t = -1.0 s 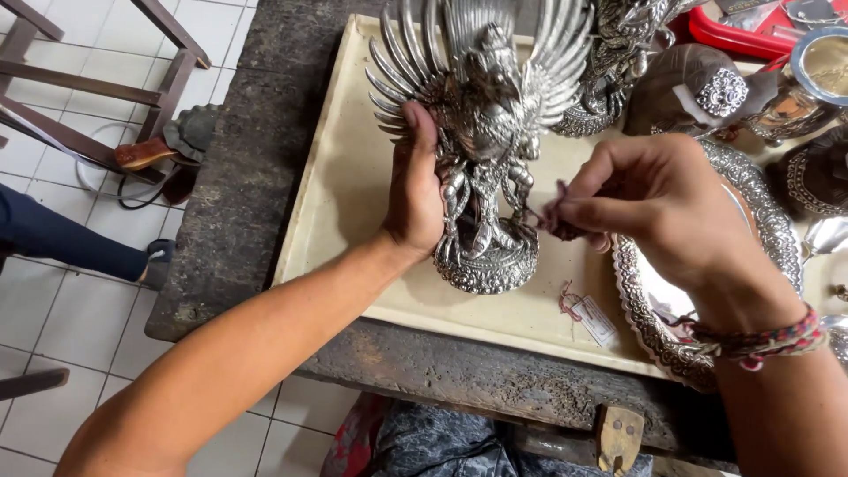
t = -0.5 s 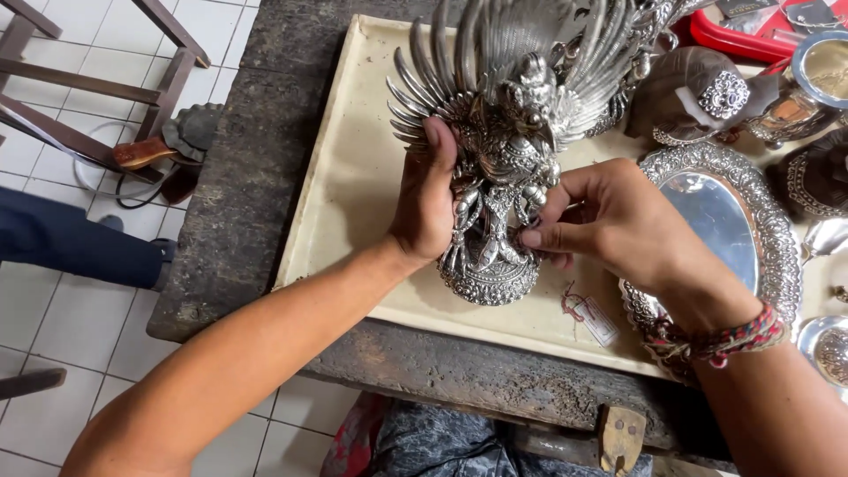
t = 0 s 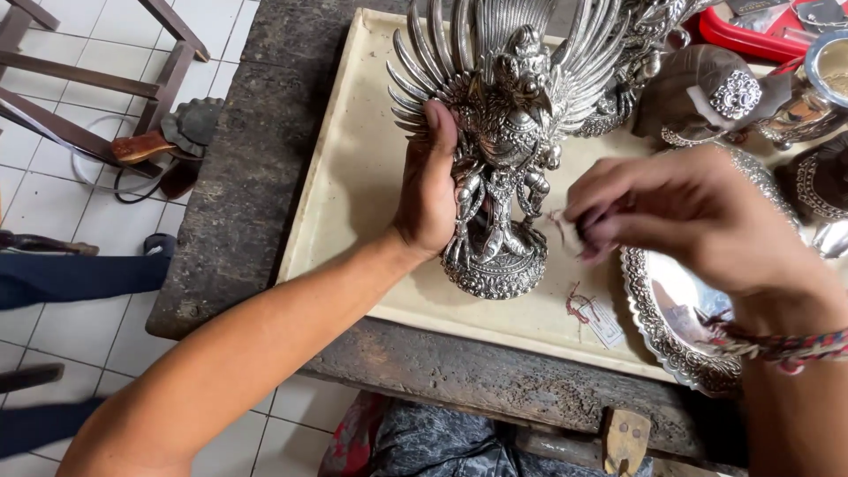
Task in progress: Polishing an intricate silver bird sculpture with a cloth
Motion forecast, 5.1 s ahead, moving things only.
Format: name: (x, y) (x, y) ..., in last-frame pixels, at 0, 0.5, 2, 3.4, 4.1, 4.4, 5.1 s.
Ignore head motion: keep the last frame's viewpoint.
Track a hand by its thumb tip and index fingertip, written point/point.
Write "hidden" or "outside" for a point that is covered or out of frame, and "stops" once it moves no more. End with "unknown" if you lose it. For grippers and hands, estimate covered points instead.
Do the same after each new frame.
silver winged bird sculpture: (505, 140) (506, 141) (508, 150) (505, 138) (515, 136) (531, 146) (523, 144)
small maroon polishing cloth: (591, 231) (543, 239) (548, 247) (488, 235) (478, 211) (496, 200) (485, 220)
left hand: (438, 113)/(481, 109) (436, 111)/(489, 102) (445, 118)/(469, 150) (442, 113)/(453, 155) (461, 124)/(475, 164) (488, 157)/(491, 152) (466, 135)/(473, 181)
right hand: (597, 229)/(575, 214) (536, 238)/(541, 244) (546, 246)/(551, 251) (507, 242)/(496, 234) (484, 213)/(483, 210) (511, 199)/(513, 205) (496, 247)/(485, 246)

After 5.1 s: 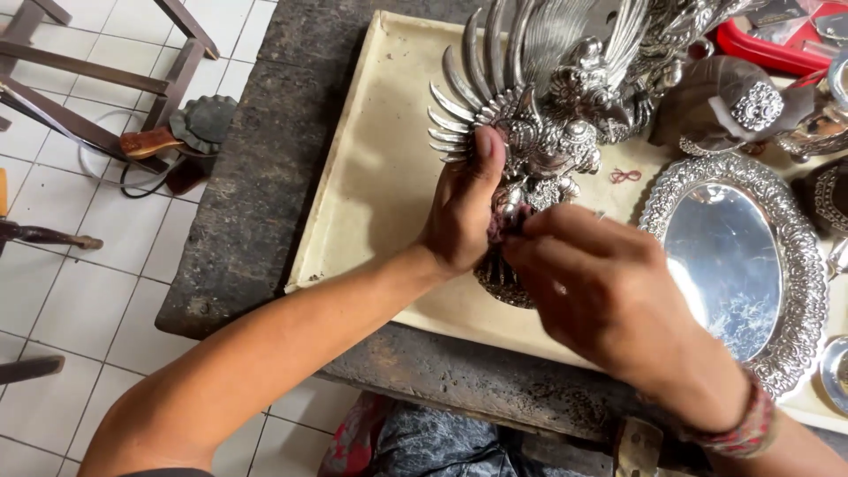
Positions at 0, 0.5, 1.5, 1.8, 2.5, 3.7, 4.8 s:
silver winged bird sculpture: (546, 150) (555, 155) (557, 152) (547, 149) (555, 153) (566, 164) (560, 152)
small maroon polishing cloth: (507, 225) (517, 215) (522, 211) (510, 230) (673, 142) (596, 201) (664, 189)
left hand: (489, 139)/(493, 186) (499, 159)/(511, 180) (498, 148)/(505, 193) (487, 136)/(491, 185) (498, 140)/(492, 186) (497, 152)/(498, 196) (497, 143)/(493, 186)
right hand: (519, 253)/(506, 252) (522, 247)/(520, 246) (532, 231)/(525, 239) (533, 244)/(510, 243) (679, 167)/(700, 164) (598, 201)/(610, 204) (659, 184)/(683, 183)

